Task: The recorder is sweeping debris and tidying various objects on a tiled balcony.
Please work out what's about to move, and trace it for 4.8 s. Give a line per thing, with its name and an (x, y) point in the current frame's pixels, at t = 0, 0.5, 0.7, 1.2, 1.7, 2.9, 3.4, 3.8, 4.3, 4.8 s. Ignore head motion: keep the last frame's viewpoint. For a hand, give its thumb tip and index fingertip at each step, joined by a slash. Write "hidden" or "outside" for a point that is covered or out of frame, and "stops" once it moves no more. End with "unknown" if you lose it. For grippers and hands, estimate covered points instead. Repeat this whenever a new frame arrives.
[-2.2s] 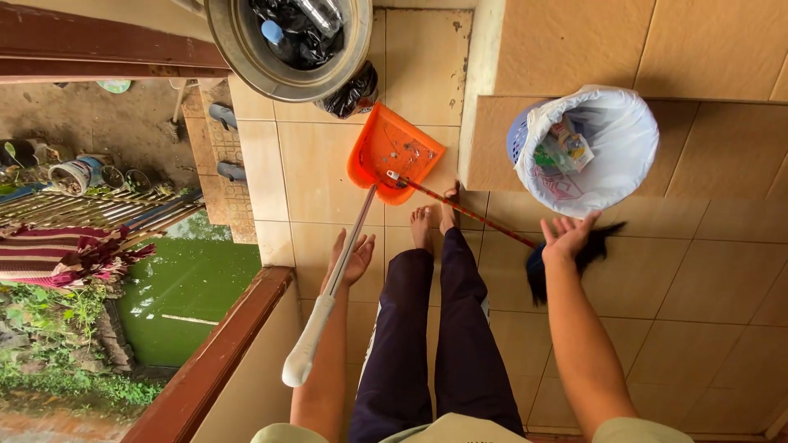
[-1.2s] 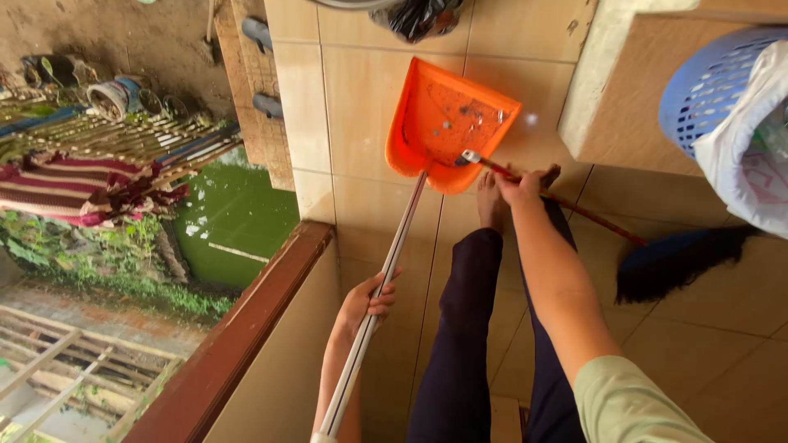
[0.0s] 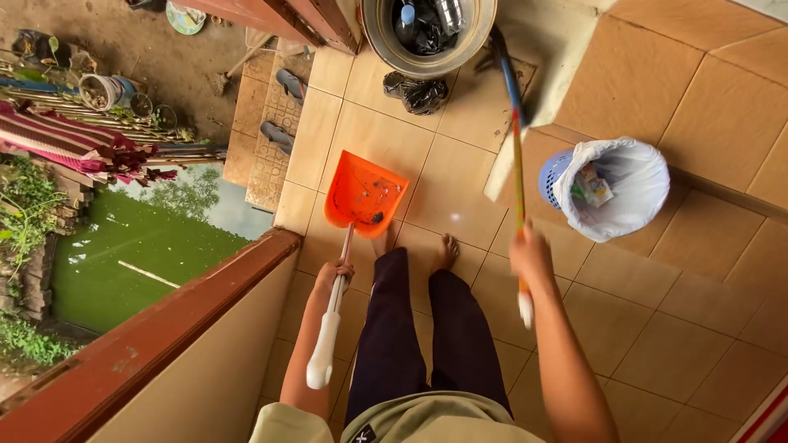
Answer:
orange long-handled dustpan: (366, 194) (358, 199) (347, 192) (315, 207) (279, 213) (274, 220) (266, 215) (271, 216) (273, 225) (277, 231)
broom with striped handle and blue head: (517, 148) (444, 171) (466, 174) (396, 204) (227, 136) (225, 133) (222, 118) (299, 165) (257, 208) (297, 191)
left hand: (344, 260)/(347, 264) (325, 259)/(324, 264) (313, 256)/(315, 262) (284, 273)/(288, 277) (261, 279)/(266, 282) (258, 285)/(261, 287) (253, 285)/(257, 287) (256, 279)/(260, 281) (259, 268)/(265, 267) (268, 282)/(270, 283)
right hand: (515, 237)/(517, 228) (440, 241)/(439, 238) (456, 251)/(456, 252) (383, 238)/(384, 241) (262, 195)/(262, 196) (229, 208)/(229, 200) (245, 170)/(242, 167) (276, 229)/(279, 226) (259, 281)/(261, 274) (288, 236)/(292, 240)

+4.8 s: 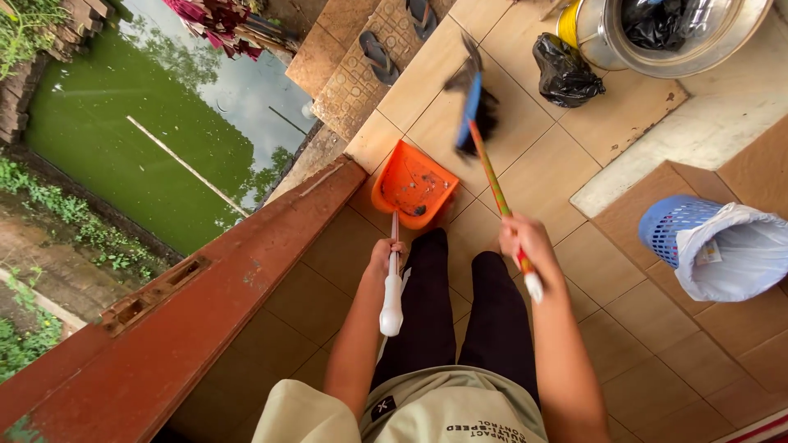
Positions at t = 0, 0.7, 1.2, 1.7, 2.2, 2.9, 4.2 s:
orange long-handled dustpan: (414, 186) (415, 183) (422, 185) (436, 189) (520, 191) (530, 194) (530, 201)
broom with striped handle and blue head: (484, 160) (545, 186) (492, 119) (578, 213) (730, 221) outside (754, 107)
wide-rimmed metal pot holding bottles: (671, 25) (671, 25) (671, 25) (671, 25) (671, 25) (671, 25) (538, 94)
left hand: (396, 238)/(398, 240) (397, 242)/(401, 246) (404, 248)/(409, 253) (428, 239)/(429, 242) (532, 220)/(530, 221) (581, 164)/(573, 175) (478, 144)/(473, 139)
right hand: (504, 217)/(507, 224) (568, 288)/(561, 269) (510, 179)/(517, 185) (598, 314)/(586, 293) (699, 308)/(689, 304) (758, 258)/(743, 251) (720, 179)/(710, 179)

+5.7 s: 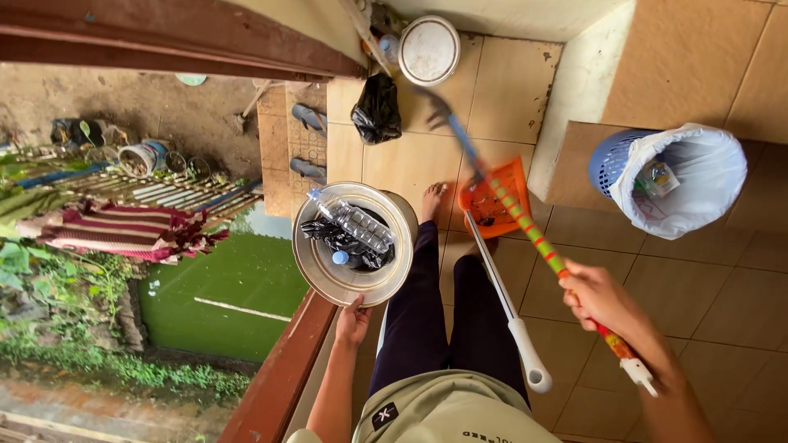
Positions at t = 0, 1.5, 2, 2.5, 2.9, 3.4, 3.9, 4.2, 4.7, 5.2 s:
broom with striped handle and blue head: (505, 199) (258, 261) (318, 295) (415, 290) (486, 166) (413, 279) (421, 236) (431, 219) (435, 219) (417, 219)
wide-rimmed metal pot holding bottles: (353, 244) (296, 334) (275, 344) (300, 327) (329, 304) (337, 255) (466, 123) (488, 97) (500, 92) (499, 102)
small black plastic bag: (377, 108) (377, 108) (377, 108) (377, 108) (377, 108) (377, 108) (377, 108) (377, 108) (377, 108) (364, 135)
left hand: (360, 295)/(360, 288) (327, 368)/(329, 359) (309, 370)/(310, 359) (317, 361)/(318, 352) (341, 343)/(340, 333) (340, 298)/(339, 295) (429, 169)/(429, 167) (453, 144)/(452, 145) (460, 137)/(459, 137) (358, 155)/(347, 151)
right hand: (555, 277)/(547, 269) (326, 311)/(324, 308) (353, 337)/(354, 334) (470, 350)/(465, 341) (498, 239)/(501, 229) (467, 311)/(451, 291) (478, 268)/(459, 250) (481, 254)/(461, 234) (475, 250)/(457, 232) (475, 262)/(459, 242)

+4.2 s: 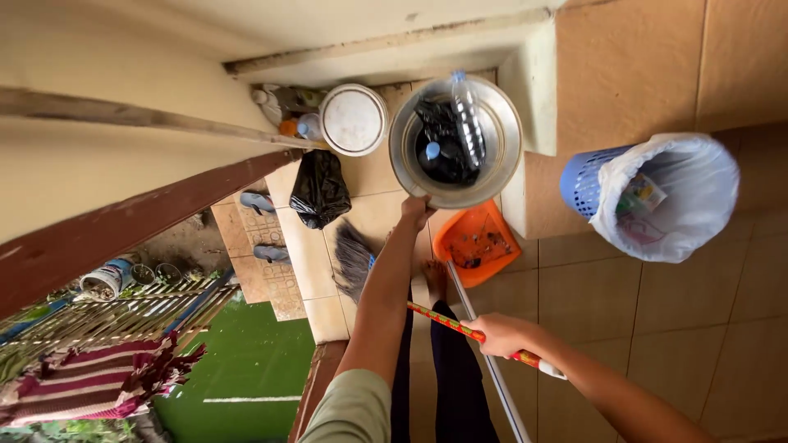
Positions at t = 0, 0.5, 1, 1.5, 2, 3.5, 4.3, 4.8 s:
broom with striped handle and blue head: (421, 310) (426, 305) (404, 315) (425, 320) (343, 324) (244, 405) (283, 353) (238, 402)
wide-rimmed metal pot holding bottles: (456, 141) (469, 130) (476, 136) stops
small black plastic bag: (320, 188) (320, 188) (330, 199) (312, 244) (288, 338) (275, 349) (269, 341) (267, 363)
left hand: (429, 194)/(429, 194) (436, 180)/(435, 179) (326, 228)/(313, 226) (292, 277)/(289, 277) (264, 365)/(260, 364) (251, 388)/(251, 387) (249, 385)/(248, 384) (253, 402)/(248, 398)
right hand: (491, 348)/(461, 319) (482, 341)/(456, 315) (487, 367)/(461, 336) (522, 436)/(509, 385) (372, 419)/(371, 408) outside (321, 413)/(325, 415) (325, 442)/outside

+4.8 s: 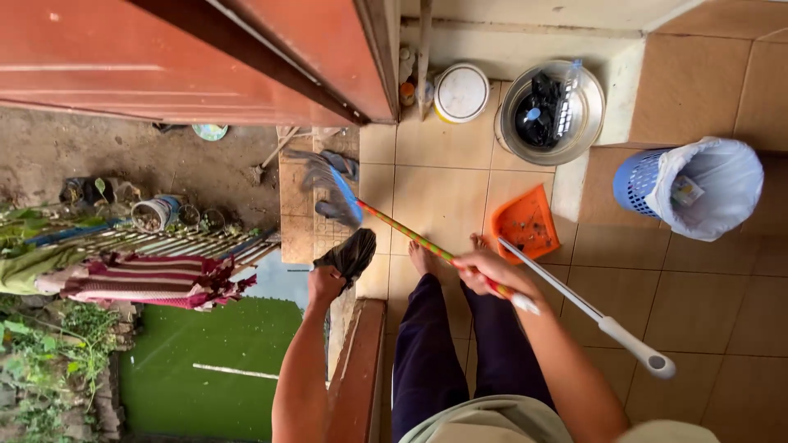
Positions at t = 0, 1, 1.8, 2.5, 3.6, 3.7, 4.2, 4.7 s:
broom with striped handle and blue head: (392, 221) (541, 152) (524, 179) (470, 195) (424, 220) (448, 226) (402, 220) (411, 241)
small black plastic bag: (350, 256) (451, 205) (396, 235) (390, 261) (374, 267) (373, 268) stops
left hand: (344, 277)/(338, 274) (446, 222)/(441, 215) (393, 257)/(395, 255) (383, 283)/(387, 280) (366, 295)/(368, 291) (366, 294)/(368, 291) (366, 299)/(368, 296) (360, 299)/(364, 295)
right hand: (457, 260)/(471, 269) (595, 294)/(585, 281) (538, 293)/(530, 288) (470, 254)/(472, 264) (469, 294)/(467, 298) (487, 305)/(488, 314) (415, 243)/(423, 253) (448, 301)/(446, 307)

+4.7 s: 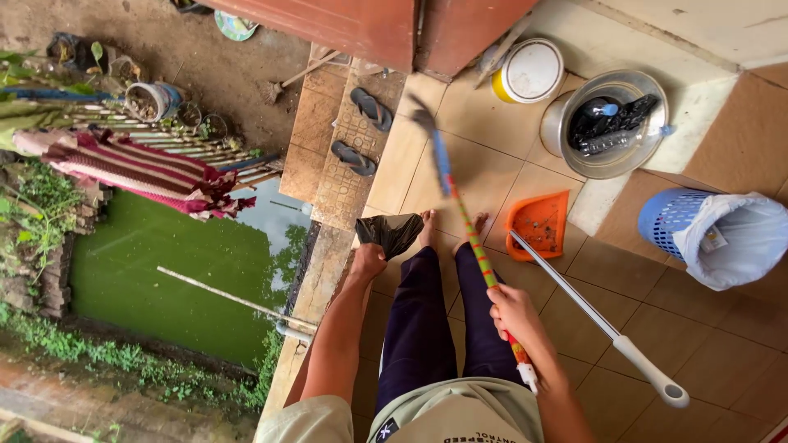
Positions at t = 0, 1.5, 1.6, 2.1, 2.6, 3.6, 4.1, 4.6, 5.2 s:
broom with striped handle and blue head: (465, 219) (558, 197) (563, 191) (549, 186) (537, 181) (529, 164) (523, 126) (521, 150) (533, 174)
small black plastic bag: (390, 233) (450, 200) (458, 193) (478, 188) stops
yellow paint bucket with white lid: (529, 71) (529, 71) (529, 71) (529, 71) (529, 71) (466, 137) (423, 167) (414, 177) (439, 185)
left hand: (379, 259)/(383, 257) (454, 229)/(452, 222) (462, 220)/(461, 215) (474, 207)/(477, 204) (500, 104)/(491, 102) (438, 160)/(430, 161) (404, 193)/(403, 196) (400, 203)/(398, 204) (417, 195)/(406, 178)
right hand: (488, 288)/(484, 294) (564, 281)/(555, 284) (571, 276)/(556, 271) (551, 267)/(537, 262) (533, 271)/(523, 266) (510, 263)/(507, 258) (499, 209)/(499, 207) (500, 250)/(505, 238) (522, 246)/(516, 254)

